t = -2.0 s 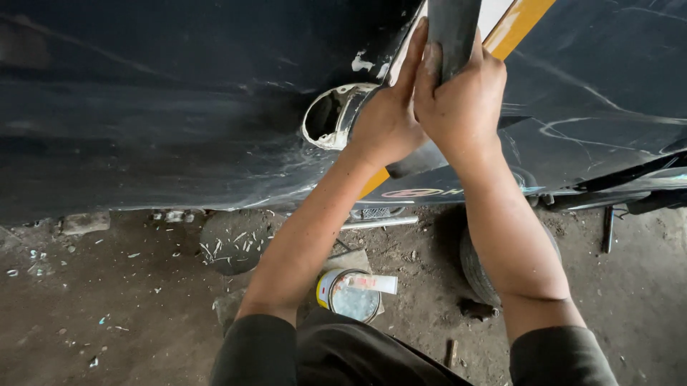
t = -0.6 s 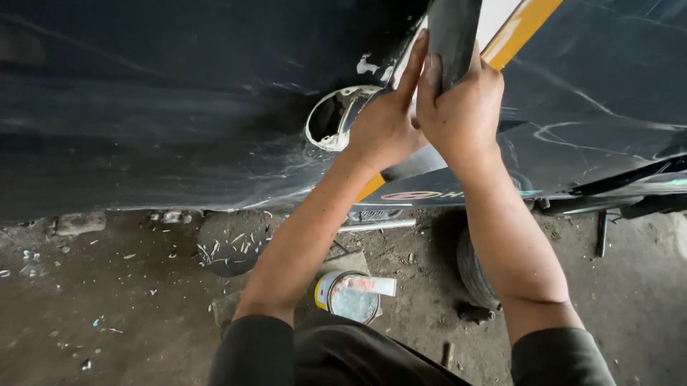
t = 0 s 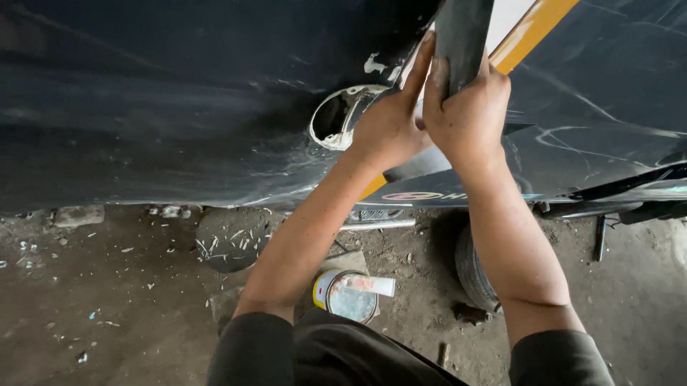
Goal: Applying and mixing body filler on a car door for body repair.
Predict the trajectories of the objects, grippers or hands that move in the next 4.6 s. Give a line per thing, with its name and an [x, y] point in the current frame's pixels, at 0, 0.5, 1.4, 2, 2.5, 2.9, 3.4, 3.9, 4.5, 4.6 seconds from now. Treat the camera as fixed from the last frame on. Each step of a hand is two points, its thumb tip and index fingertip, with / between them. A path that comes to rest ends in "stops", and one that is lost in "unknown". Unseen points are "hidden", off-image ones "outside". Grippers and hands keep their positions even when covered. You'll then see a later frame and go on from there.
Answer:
dark metal filler spreader: [463, 43] [455, 43] [450, 61] [453, 43] [463, 37] [458, 36] [463, 32] [459, 24] [456, 28] [448, 22]
light grey metal filler spreader: [418, 164] [418, 164] [409, 167] [409, 144] [409, 137] [403, 139] stops
left hand: [431, 125]/[418, 36] [435, 125]/[413, 37] [419, 118]/[411, 42] [431, 94]/[422, 10] [421, 89]/[427, 9] [435, 97]/[429, 8] [430, 90]/[425, 2] [423, 92]/outside [415, 93]/outside [417, 88]/outside
right hand: [441, 61]/[447, 53] [432, 56]/[445, 77] [434, 75]/[442, 57] [438, 54]/[440, 49] [434, 33]/[442, 49] [437, 46]/[438, 50] [439, 43]/[449, 51] [430, 35]/[435, 58] [421, 24]/[430, 46] [425, 31]/[427, 44]

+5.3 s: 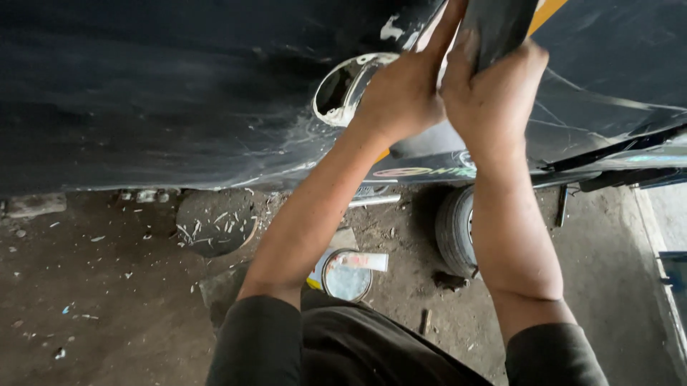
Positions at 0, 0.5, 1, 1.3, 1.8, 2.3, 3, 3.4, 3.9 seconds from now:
dark metal filler spreader: [499, 30] [503, 32] [503, 30] [514, 37] [502, 35] [494, 35] [493, 33] [484, 40] [494, 47]
left hand: [440, 92]/outside [442, 97]/outside [445, 109]/[453, 5] [452, 102]/[456, 3] [440, 99]/outside [443, 92]/outside [444, 95]/[447, 3] [440, 102]/[442, 10] [446, 111]/[444, 19]
right hand: [471, 37]/[471, 48] [466, 36]/[467, 60] [469, 51]/[471, 66] [475, 48]/[473, 67] [475, 45]/[472, 63] [466, 40]/[467, 64] [463, 48]/[466, 58] [455, 50]/[461, 68] [460, 60]/[458, 82]

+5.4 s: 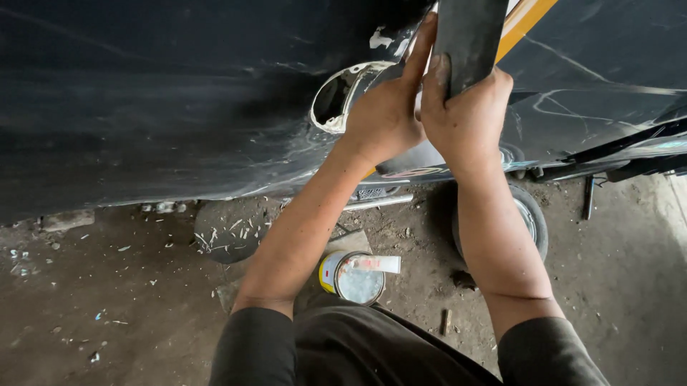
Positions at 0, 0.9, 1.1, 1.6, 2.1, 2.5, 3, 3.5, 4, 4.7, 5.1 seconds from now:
dark metal filler spreader: [469, 41] [464, 33] [459, 32] [461, 28] [454, 34] [448, 45] [428, 90] [448, 43] [396, 125] [432, 94] [441, 98]
light grey metal filler spreader: [411, 160] [411, 154] [408, 155] [407, 153] [405, 158] [403, 165] [395, 193] [367, 217] [343, 235] [382, 193] [389, 194]
left hand: [424, 105]/[416, 17] [426, 110]/[413, 20] [423, 109]/[410, 18] [429, 109]/[413, 14] [422, 109]/[411, 25] [421, 109]/[410, 30] [414, 155]/[394, 84] [374, 197]/[364, 158] [345, 210]/[333, 184] [396, 129]/[400, 71] [407, 134]/[413, 75]
right hand: [437, 56]/[441, 77] [432, 44]/[436, 58] [428, 43]/[432, 58] [434, 46]/[435, 48] [428, 56]/[434, 42] [423, 60]/[430, 52] [409, 110]/[420, 107] [437, 40]/[443, 38] [389, 147]/[394, 147] [415, 122]/[422, 116] [425, 123]/[429, 118]

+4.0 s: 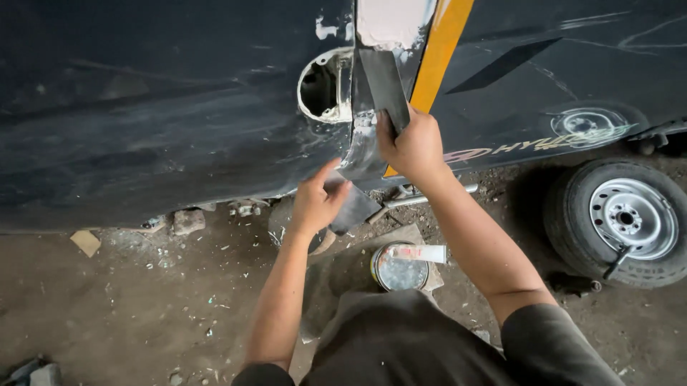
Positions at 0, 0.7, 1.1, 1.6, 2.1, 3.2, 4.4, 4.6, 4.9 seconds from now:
dark metal filler spreader: [384, 91] [406, 52] [413, 54] [438, 48] [435, 47] [401, 70] [354, 217] [361, 228] [372, 299]
light grey metal filler spreader: [350, 206] [376, 160] [382, 160] [391, 160] [391, 157] [379, 170] [341, 214] [345, 222] [357, 291]
left hand: [350, 182]/[339, 158] [385, 95]/[378, 36] [395, 99]/[389, 38] [411, 95]/[407, 29] [410, 92]/[405, 27] [385, 115]/[382, 76] [322, 220]/[330, 212] [339, 237]/[334, 225] [345, 278]/[347, 274]
right hand: [380, 114]/[386, 114] [392, 83]/[399, 76] [401, 82]/[405, 77] [418, 74]/[425, 74] [412, 70]/[420, 70] [390, 98]/[398, 100] [349, 227]/[360, 198] [359, 238]/[382, 197] [373, 304]/[367, 286]

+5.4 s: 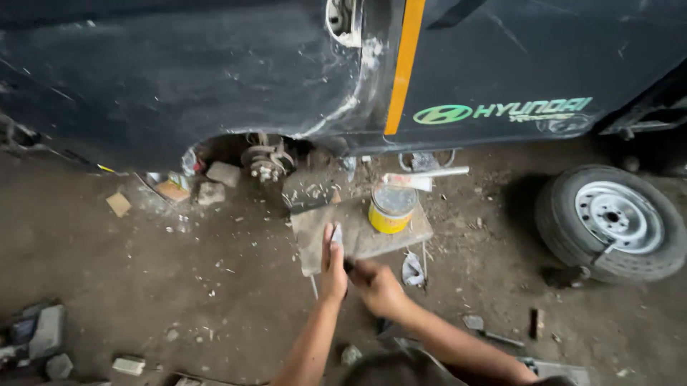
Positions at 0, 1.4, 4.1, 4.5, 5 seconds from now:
light grey metal filler spreader: [336, 237] [328, 212] hidden hidden [342, 116]
left hand: [337, 247]/[333, 229] [317, 197]/[324, 195] [336, 153]/[335, 145] [350, 112]/[348, 109] [365, 141]/[363, 131]
right hand: [357, 284]/[353, 272] outside outside [318, 61]/[307, 57] [153, 198]/[134, 198]

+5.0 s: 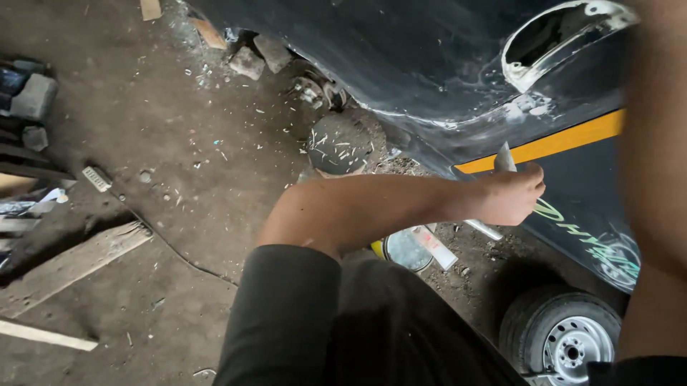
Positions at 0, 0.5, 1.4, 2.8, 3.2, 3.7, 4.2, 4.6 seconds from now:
dark metal filler spreader: hidden [336, 144] [427, 264] [425, 258] [394, 304] [410, 288] [449, 310] [433, 315]
light grey metal filler spreader: [505, 161] hidden hidden [402, 212] [389, 251] [440, 245] [479, 282] [474, 296]
left hand: [501, 203]/[508, 192] [485, 197]/[488, 187] [495, 187]/[490, 179] [400, 210]/[412, 204] [381, 215]/[376, 214] [382, 190]/[389, 220] [420, 355]/[436, 318] [436, 350]/[452, 298]
right hand: [333, 123]/[314, 103] [379, 144]/[360, 132] [362, 234]/[323, 211] [435, 214]/[431, 205] [396, 264]/[393, 268] [446, 259]/[427, 262] [476, 291]/[455, 288] [462, 297]/[436, 292]

